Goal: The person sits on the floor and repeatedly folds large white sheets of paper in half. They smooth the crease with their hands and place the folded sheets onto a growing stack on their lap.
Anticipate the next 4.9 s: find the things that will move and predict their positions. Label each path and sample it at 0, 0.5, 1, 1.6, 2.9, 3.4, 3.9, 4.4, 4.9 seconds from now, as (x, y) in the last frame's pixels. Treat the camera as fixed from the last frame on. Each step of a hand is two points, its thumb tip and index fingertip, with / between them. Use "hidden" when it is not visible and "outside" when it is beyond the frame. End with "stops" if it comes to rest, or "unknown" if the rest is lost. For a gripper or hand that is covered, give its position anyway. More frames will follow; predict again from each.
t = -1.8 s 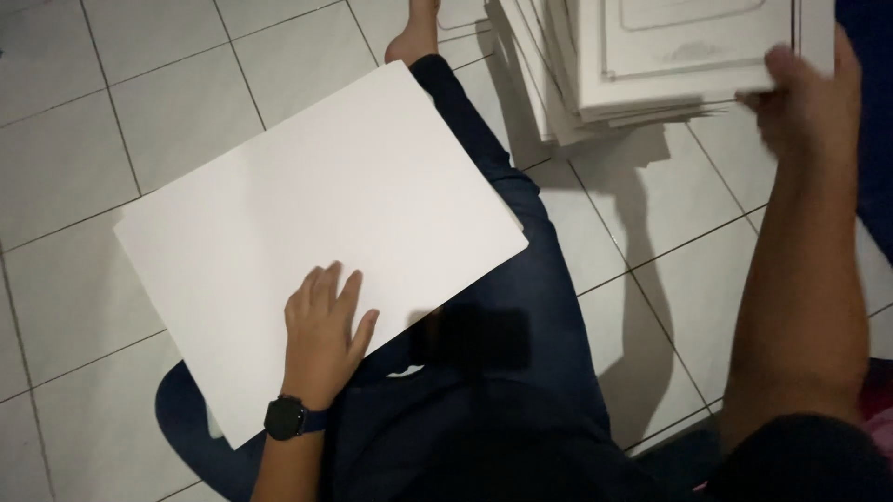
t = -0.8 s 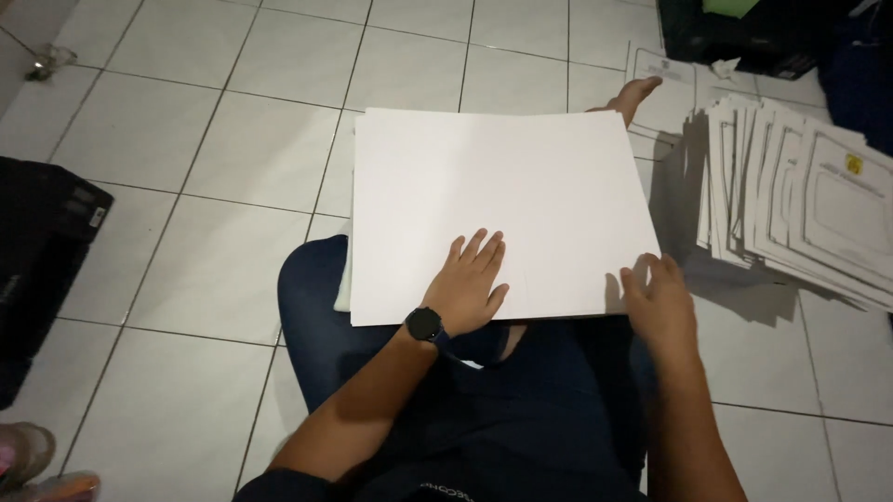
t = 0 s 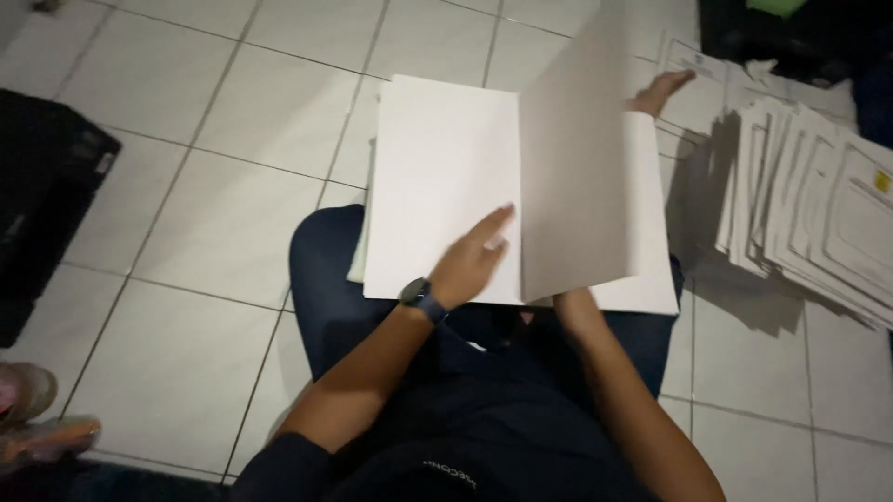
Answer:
white printed folder sheet: (522, 195) (517, 197) (514, 195) (515, 194) (527, 201) (537, 170) (837, 191) (819, 211) (819, 211)
white printed folder sheet: hidden hidden hidden hidden hidden (549, 202) (549, 202) (549, 202) (531, 202)
left hand: (498, 244)/(508, 213) (497, 247)/(492, 207) (485, 246)/(480, 210) (481, 244)/(477, 209) (482, 266)/(497, 237) (552, 286)/(548, 277) (582, 294)/(588, 267) (565, 307)/(554, 245) (564, 300)/(547, 240)
right hand: (554, 240)/(560, 223) (507, 261)/(512, 231) (488, 170)/(508, 142) (487, 143)/(503, 116) (602, 262)/(605, 237) (607, 274)/(606, 265) (867, 292)/outside (741, 281)/(738, 282) (672, 260)/(676, 254)

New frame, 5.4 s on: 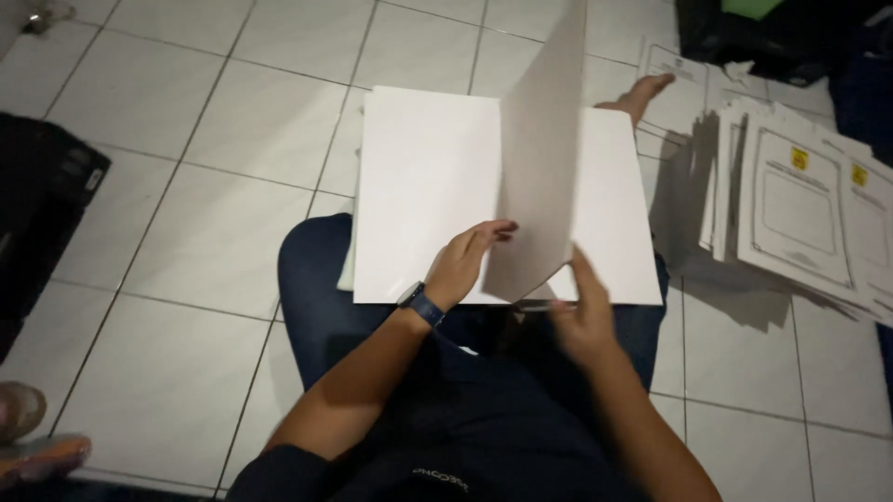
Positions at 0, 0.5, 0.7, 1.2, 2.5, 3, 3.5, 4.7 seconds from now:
white printed folder sheet: (502, 195) (503, 200) (511, 198) (507, 188) (506, 198) (506, 200) (530, 134) (824, 208)
white printed folder sheet: hidden hidden hidden hidden hidden hidden (669, 222) (504, 201)
left hand: (484, 221)/(516, 221) (503, 220)/(505, 213) (509, 223)/(511, 213) (381, 237)/(339, 191) (467, 236)/(461, 203) (503, 318)/(510, 267) (455, 254)/(467, 227) (537, 302)/(540, 253)
right hand: (558, 303)/(564, 245) (520, 300)/(553, 240) (536, 364)/(592, 361) (505, 295)/(501, 273) (475, 171)/(486, 137) (543, 248)/(556, 220) (598, 301)/(536, 288) (670, 285)/(671, 274)

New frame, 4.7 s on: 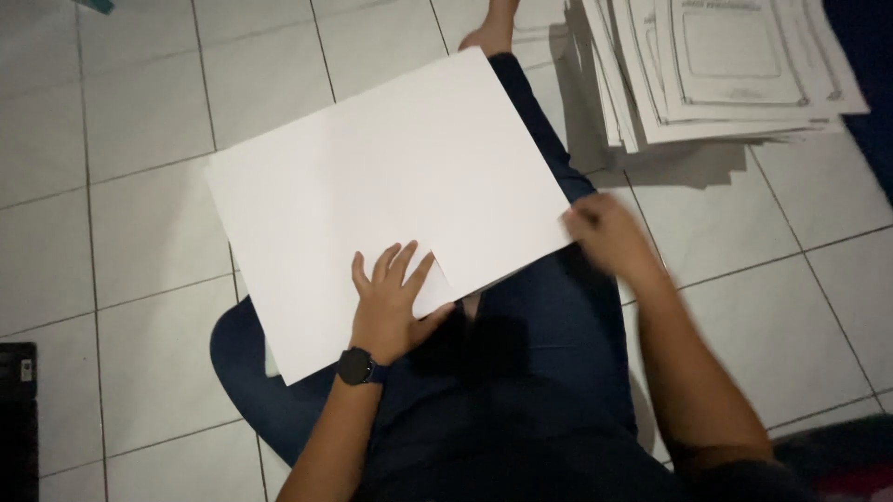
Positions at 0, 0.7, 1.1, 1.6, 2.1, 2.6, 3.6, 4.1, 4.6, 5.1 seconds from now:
white printed folder sheet: (393, 209) (375, 211) (363, 220) (385, 205) (391, 198) (395, 202) (461, 132) (777, 15) (736, 50) (736, 50)
left hand: (454, 307)/(434, 257) (379, 277)/(395, 273) (223, 311)/(193, 271) (352, 279)/(333, 243) (349, 277)/(333, 243) (353, 277)/(337, 243) (484, 294)/(465, 269) (452, 286)/(433, 238) (455, 304)/(430, 239) (433, 311)/(422, 244)
right hand: (588, 217)/(589, 200) (477, 289)/(476, 235) (394, 336)/(389, 314) (353, 236)/(358, 192) (345, 197)/(349, 156) (390, 272)/(383, 225) (519, 259)/(518, 226) (797, 92)/(861, 47) (612, 214)/(610, 196) (540, 223)/(579, 200)

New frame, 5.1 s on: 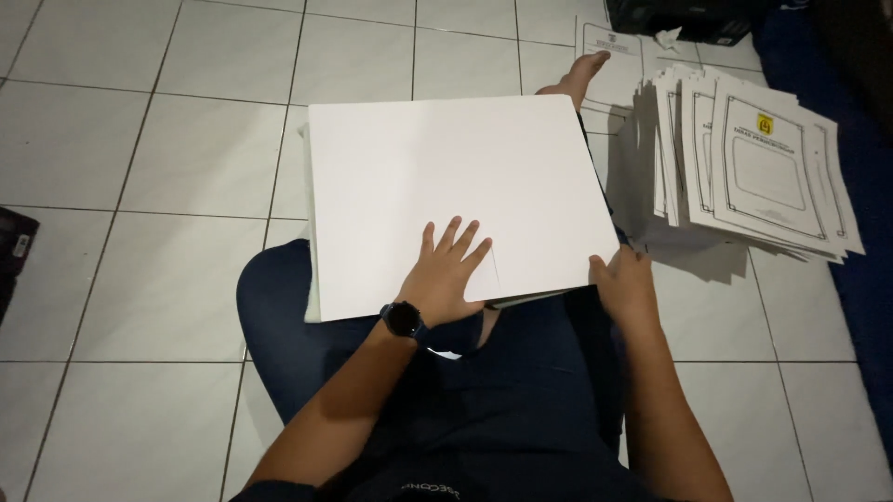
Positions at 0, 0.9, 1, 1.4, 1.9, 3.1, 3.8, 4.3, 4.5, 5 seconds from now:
white printed folder sheet: (460, 204) (456, 197) (461, 196) (452, 196) (451, 193) (467, 210) (699, 142) (753, 168) stops
white printed folder sheet: hidden hidden hidden hidden hidden hidden (532, 197) (532, 197) (532, 197) (492, 203)
left hand: (483, 305)/(490, 242) (351, 233)/(378, 207) (290, 213)/(310, 187) (447, 255)/(440, 219) (429, 246)/(423, 215) (447, 313)/(459, 266) (643, 274)/(644, 237) (525, 296)/(517, 233) (528, 302)/(511, 237) (516, 281)/(496, 232)
right hand: (590, 258)/(624, 250) (470, 294)/(459, 270) (458, 302)/(455, 279) (463, 273)/(458, 240) (432, 216)/(443, 184) (573, 254)/(563, 258) (778, 211)/(778, 200) (806, 244)/(846, 251) (631, 249)/(651, 243) (655, 236)/(634, 235)

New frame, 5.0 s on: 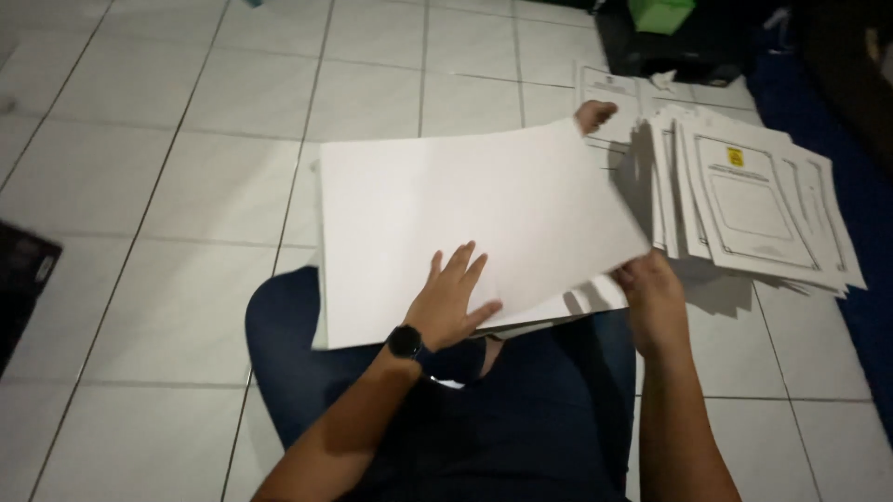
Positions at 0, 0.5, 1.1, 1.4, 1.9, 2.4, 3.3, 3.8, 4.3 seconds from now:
white printed folder sheet: (477, 230) (428, 231) (434, 231) (431, 221) (436, 223) (444, 220) (522, 241) (635, 220) (798, 193)
left hand: (504, 307)/(487, 259) (291, 249)/(316, 211) (448, 281)/(444, 246) (439, 274)/(432, 240) (438, 272)/(430, 240) (442, 274)/(432, 241) (408, 304)/(412, 293) (545, 315)/(527, 284) (502, 308)/(498, 259)
right hand: (641, 264)/(622, 263) (464, 305)/(460, 301) (450, 262)/(454, 230) (446, 246)/(453, 217) (432, 187)/(439, 163) (430, 170)/(437, 144) (580, 289)/(561, 303) (636, 288)/(639, 277) (809, 269)/(818, 256)

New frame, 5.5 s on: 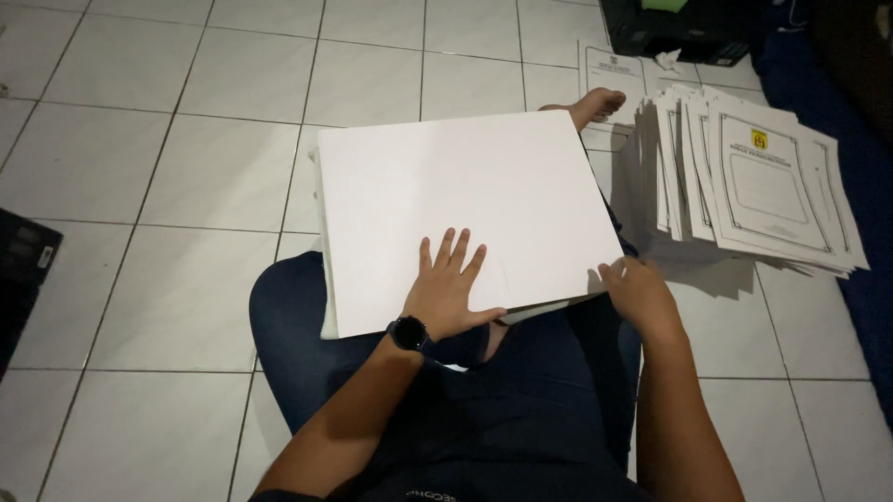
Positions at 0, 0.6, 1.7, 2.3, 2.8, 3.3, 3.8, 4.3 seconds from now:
white printed folder sheet: (467, 220) (465, 220) (456, 218) (456, 216) (448, 211) (443, 210) (451, 209) (486, 230)
left hand: (507, 314)/(484, 250) (504, 314)/(481, 250) (484, 297)/(478, 255) (422, 246)/(405, 206) (441, 262)/(432, 228) (442, 265)/(430, 227) (442, 262)/(434, 230) (456, 319)/(461, 273)
right hand: (602, 262)/(621, 270) (615, 269)/(630, 276) (603, 265)/(573, 246) (472, 289)/(465, 271) (445, 233)/(451, 204) (433, 166)/(439, 136) (468, 282)/(468, 241) (566, 267)/(544, 266)

